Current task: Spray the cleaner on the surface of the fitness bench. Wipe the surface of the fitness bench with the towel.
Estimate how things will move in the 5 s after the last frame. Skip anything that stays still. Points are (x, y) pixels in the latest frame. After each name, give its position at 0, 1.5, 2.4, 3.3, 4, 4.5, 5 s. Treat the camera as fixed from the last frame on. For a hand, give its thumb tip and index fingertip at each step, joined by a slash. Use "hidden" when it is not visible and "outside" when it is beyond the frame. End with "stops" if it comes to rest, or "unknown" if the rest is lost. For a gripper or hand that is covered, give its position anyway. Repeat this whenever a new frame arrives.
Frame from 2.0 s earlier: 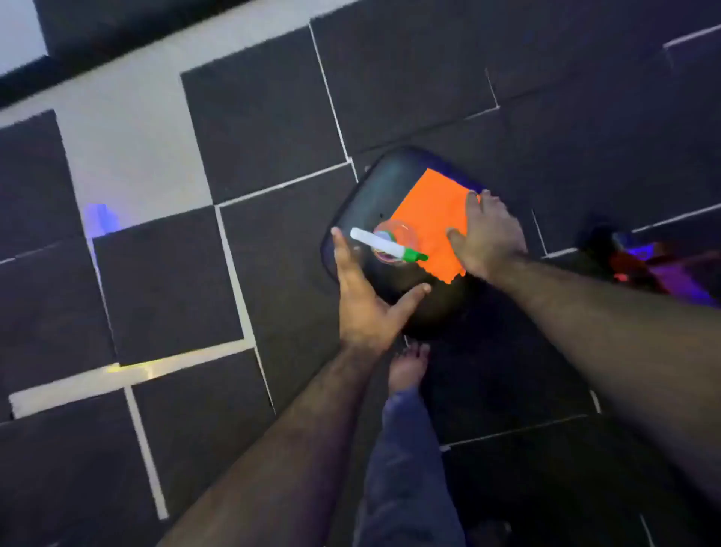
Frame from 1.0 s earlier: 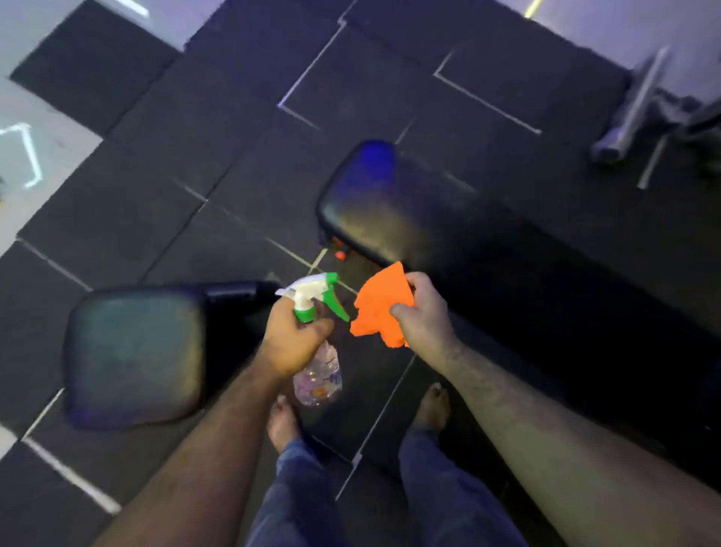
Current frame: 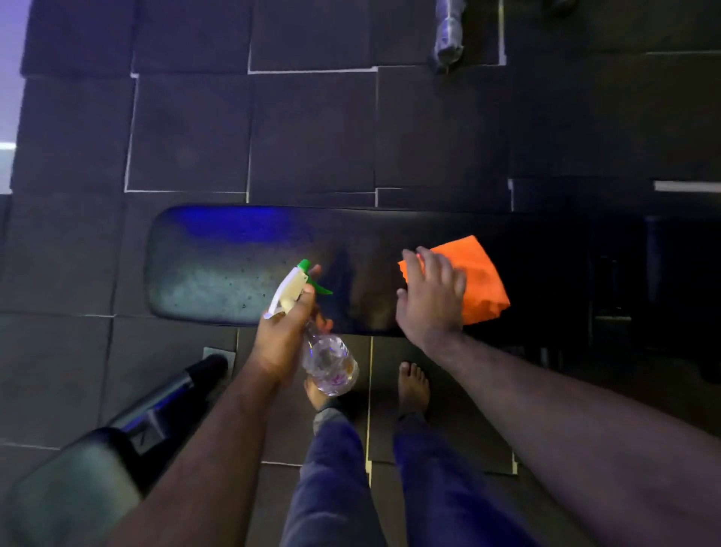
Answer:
clear spray bottle with white and green trigger: (315, 333) (196, 320) (268, 338) (364, 257) (445, 229) (470, 243) (470, 243)
orange towel: (464, 279) (461, 282) (461, 282) (448, 282) (505, 319) (293, 306) (117, 290)
left hand: (312, 284)/(321, 272) (198, 268)/(195, 283) (293, 291)/(288, 290) (407, 204)/(402, 218) (460, 260)/(453, 193) (289, 326)/(283, 325) (135, 310)/(103, 269)
right hand: (402, 298)/(410, 255) (265, 311)/(257, 266) (348, 317)/(351, 271) (470, 272)/(484, 262) (507, 326)/(520, 317) (309, 295)/(312, 283) (259, 283)/(273, 235)

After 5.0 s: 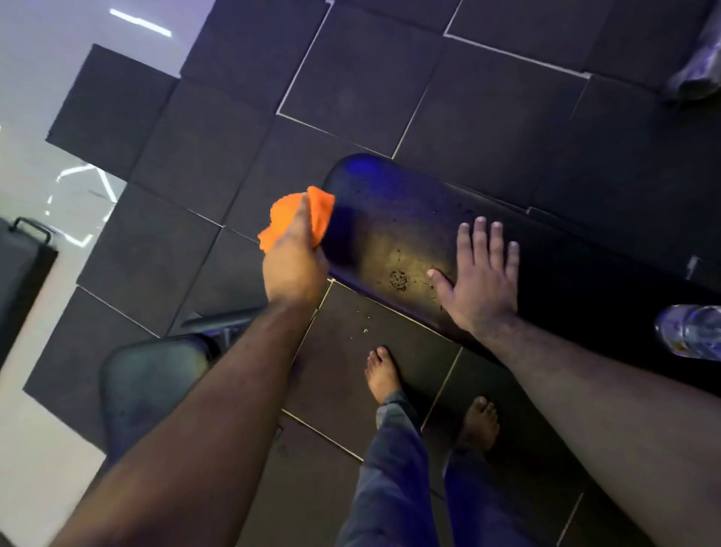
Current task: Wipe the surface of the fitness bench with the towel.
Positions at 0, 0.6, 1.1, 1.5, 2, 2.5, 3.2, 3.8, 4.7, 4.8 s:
orange towel: (296, 220) (337, 245) (335, 234) (366, 208) (414, 197) (443, 218) (405, 274) (458, 247) (522, 345) (484, 321)
left hand: (308, 249)/(297, 195) (369, 266)/(348, 224) (361, 239)/(344, 205) (394, 226)/(393, 188) (440, 229)/(452, 195) (472, 252)/(484, 216) (441, 309)/(431, 262) (508, 258)/(499, 217) (538, 398)/(572, 370) (495, 368)/(532, 346)
right hand: (433, 271)/(469, 226) (440, 271)/(473, 229) (441, 272)/(473, 231) (440, 271)/(473, 229) (446, 267)/(485, 231) (515, 284)/(571, 257) (514, 286)/(569, 257) (586, 383)/(636, 359) (613, 396)/(650, 370) (611, 395)/(647, 369)

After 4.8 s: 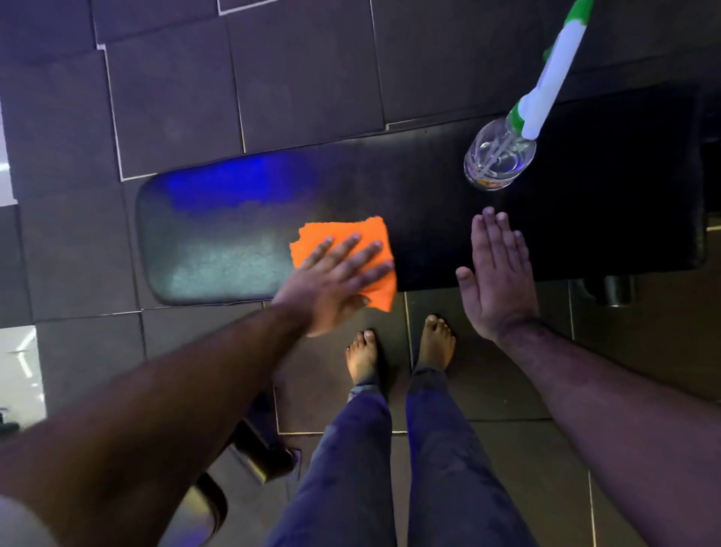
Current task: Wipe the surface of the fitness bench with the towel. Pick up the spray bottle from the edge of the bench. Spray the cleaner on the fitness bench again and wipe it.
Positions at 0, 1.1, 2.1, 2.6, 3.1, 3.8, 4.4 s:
clear spray bottle with white and green trigger: (514, 131) (514, 131) (514, 131) (447, 137) (406, 140) (491, 13) (567, 339)
orange towel: (344, 262) (371, 241) (371, 241) (371, 241) (371, 241) (371, 241) (354, 227)
left hand: (367, 299)/(385, 259) (452, 71)/(434, 64) (370, 123)/(340, 159) (365, 128)/(345, 159) (364, 123)/(347, 152) (366, 109)/(351, 123) (426, 215)/(386, 176)
right hand: (464, 261)/(485, 218) (494, 133)/(478, 121) (456, 135)/(463, 140) unknown

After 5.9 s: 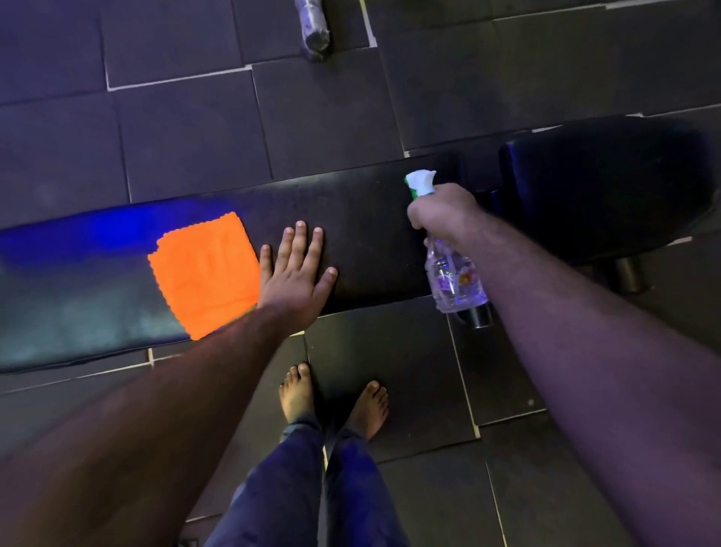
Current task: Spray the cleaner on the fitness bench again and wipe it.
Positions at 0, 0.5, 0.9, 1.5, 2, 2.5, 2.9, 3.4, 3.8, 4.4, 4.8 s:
clear spray bottle with white and green trigger: (446, 250) (381, 257) (285, 227) (63, 232) (62, 241) stops
orange towel: (207, 274) (207, 274) (207, 274) (205, 275) (223, 271) (324, 248) (401, 242) (423, 245) (404, 199) (329, 233) (292, 205)
left hand: (330, 267)/(315, 227) (253, 260)/(242, 228) (307, 299)/(289, 239) (126, 244)/(75, 233) (149, 283)/(63, 276) (250, 253)/(228, 220) (254, 251)/(227, 218) (253, 251)/(226, 218) (254, 252)/(226, 218) (253, 252)/(227, 218) (241, 253)/(220, 220)
right hand: (418, 218)/(416, 218) (359, 227)/(357, 225) (271, 204)/(278, 203) (199, 258)/(205, 222) (193, 287)/(215, 234) (304, 257)/(341, 221) (387, 246)/(431, 223) (406, 240)/(450, 222) (383, 192)/(417, 169) (307, 239)/(318, 200) (267, 196)/(281, 165)

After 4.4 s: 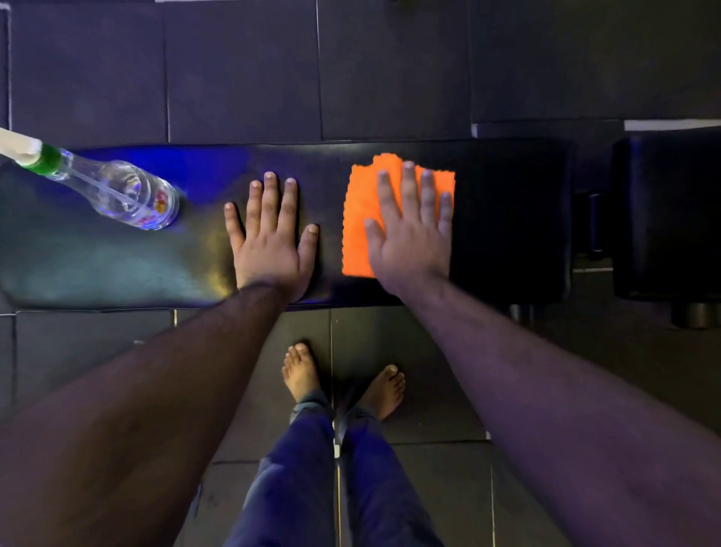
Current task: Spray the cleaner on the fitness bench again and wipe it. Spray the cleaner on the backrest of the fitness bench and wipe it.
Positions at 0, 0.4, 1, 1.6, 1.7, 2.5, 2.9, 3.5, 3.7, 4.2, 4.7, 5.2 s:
clear spray bottle with white and green trigger: (101, 184) (101, 184) (101, 184) (101, 184) (101, 184) (599, 204) (621, 203) outside outside (632, 243) (581, 202) (219, 172)
orange towel: (398, 217) (359, 175) (349, 189) (327, 238) (328, 238) (350, 204) stops
left hand: (306, 224)/(282, 179) (294, 223)/(274, 181) (276, 218)/(257, 182) (193, 323)/(182, 309) (210, 314)/(205, 301) outside/(662, 179) outside/(687, 184) outside outside outside/(714, 242) (718, 172)/(678, 173) (208, 77)/(212, 71)
right hand: (371, 220)/(391, 175) (332, 161)/(352, 125) (317, 190)/(336, 146) (283, 275)/(298, 224) (282, 277)/(297, 221) (654, 271)/(700, 222) (674, 274)/outside outside outside outside (702, 264)/outside (365, 214)/(377, 166)

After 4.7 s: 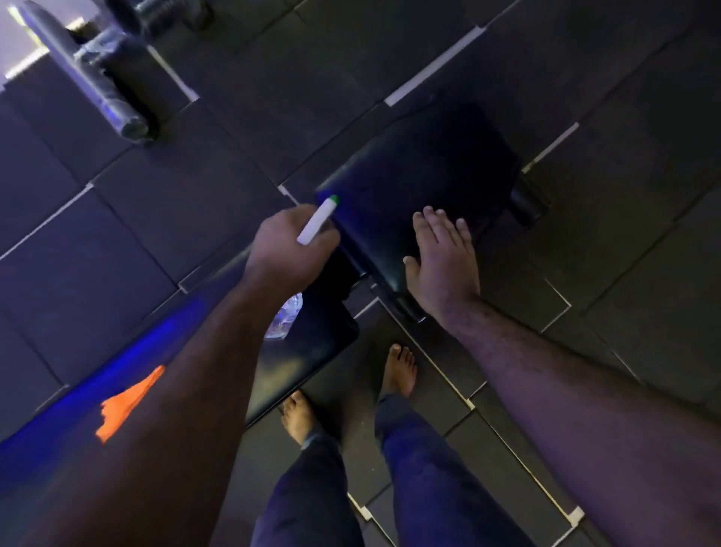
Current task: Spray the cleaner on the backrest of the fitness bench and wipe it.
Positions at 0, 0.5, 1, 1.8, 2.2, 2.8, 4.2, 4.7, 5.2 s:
clear spray bottle with white and green trigger: (295, 282) (33, 458) (78, 464) (73, 475) (73, 475) (73, 475) (73, 475) (73, 475) hidden
orange towel: (131, 406) (131, 406) (147, 447) (354, 273) (415, 221) (448, 195) (396, 186) (403, 205) (424, 241)
left hand: (331, 230)/(314, 243) outside (27, 497)/outside (293, 278)/(279, 301) (345, 249)/(331, 242) (342, 263)/(317, 234) (342, 263)/(320, 228) (343, 261)/(315, 227) (342, 261)/(314, 224)
right hand: (408, 259)/(420, 212) (151, 408)/(141, 363) (155, 417)/(143, 415) (348, 266)/(353, 257) (400, 252)/(406, 202) (423, 204)/(454, 164) (378, 205)/(379, 161) (389, 228)/(385, 182) (409, 268)/(413, 221)

